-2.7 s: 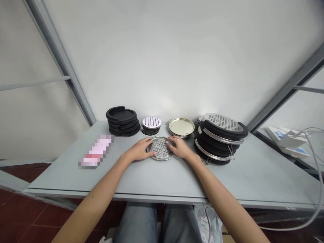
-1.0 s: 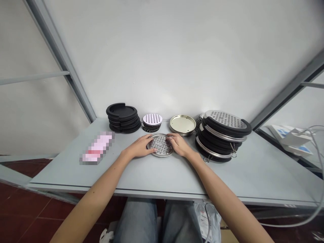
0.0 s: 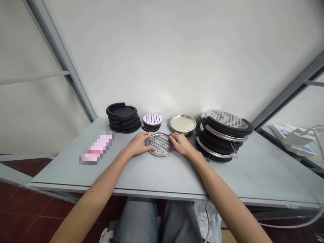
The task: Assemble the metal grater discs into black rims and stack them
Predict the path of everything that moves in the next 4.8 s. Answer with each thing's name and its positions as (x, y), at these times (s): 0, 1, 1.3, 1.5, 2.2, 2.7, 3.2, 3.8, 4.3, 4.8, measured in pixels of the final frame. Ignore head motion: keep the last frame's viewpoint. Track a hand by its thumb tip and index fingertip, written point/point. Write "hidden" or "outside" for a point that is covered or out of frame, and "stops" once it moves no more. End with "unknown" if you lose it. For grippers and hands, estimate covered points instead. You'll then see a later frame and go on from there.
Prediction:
round metal grater tray with colorful printed underside: (160, 144) (160, 144) (159, 144) (159, 144) (161, 144) (160, 141) (158, 141) (159, 143) (164, 151) (165, 153)
left hand: (155, 149)/(152, 138) (150, 141)/(151, 140) (150, 139)/(151, 141) (151, 138)/(152, 142) (156, 146)/(154, 138) (151, 144)/(152, 136) (152, 140)/(150, 136) (156, 146)/(152, 137) (159, 163)/(161, 141) (159, 167)/(162, 142)

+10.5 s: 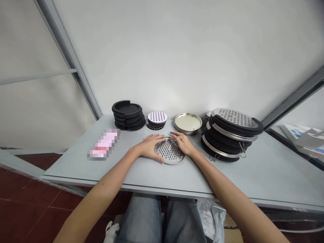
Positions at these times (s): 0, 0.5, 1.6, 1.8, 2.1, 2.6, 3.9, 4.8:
perforated silver metal grater lid: hidden hidden hidden hidden hidden hidden (174, 122) (168, 135)

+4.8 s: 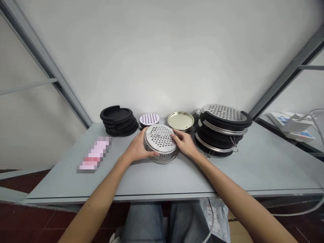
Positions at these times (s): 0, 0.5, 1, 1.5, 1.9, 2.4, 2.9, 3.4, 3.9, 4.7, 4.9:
round metal grater tray with colorful printed underside: (163, 152) (163, 152) (163, 152) (163, 151) (162, 152) (163, 150) (161, 146) (159, 147) (159, 140) stops
perforated silver metal grater lid: (160, 138) (163, 146) (163, 149) (163, 148) (163, 149) (163, 148) (161, 143) (159, 144) (159, 136) hidden hidden
left hand: (159, 156)/(152, 127) (159, 164)/(156, 139) (158, 166)/(156, 141) (157, 167)/(154, 140) (157, 167)/(154, 140) (157, 164)/(153, 135) (155, 152)/(154, 138) (156, 154)/(157, 136) (154, 145)/(154, 137) (152, 140)/(152, 138) (147, 135)/(146, 143)
right hand: (172, 134)/(170, 131) (173, 135)/(171, 137) (171, 139)/(171, 139) (171, 140)/(171, 143) (170, 140)/(170, 142) (171, 140)/(172, 143) (172, 139)/(173, 141) (170, 141)/(166, 136) (170, 138)/(166, 133) (167, 140)/(167, 133) (167, 140)/(164, 137)

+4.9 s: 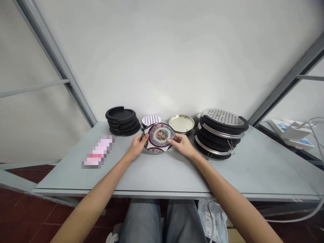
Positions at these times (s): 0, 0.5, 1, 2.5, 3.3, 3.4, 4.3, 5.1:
left hand: (150, 134)/(148, 142) (152, 136)/(154, 143) (159, 154)/(148, 125) (161, 157)/(160, 135) (159, 156)/(159, 135) (160, 156)/(159, 135) (152, 137)/(154, 140) (151, 134)/(152, 141)
right hand: (168, 140)/(165, 138) (172, 135)/(168, 139) (173, 137)/(169, 139) (174, 134)/(174, 127) (173, 134)/(173, 128) (174, 134)/(173, 128) (175, 133)/(173, 128) (172, 135)/(170, 133)

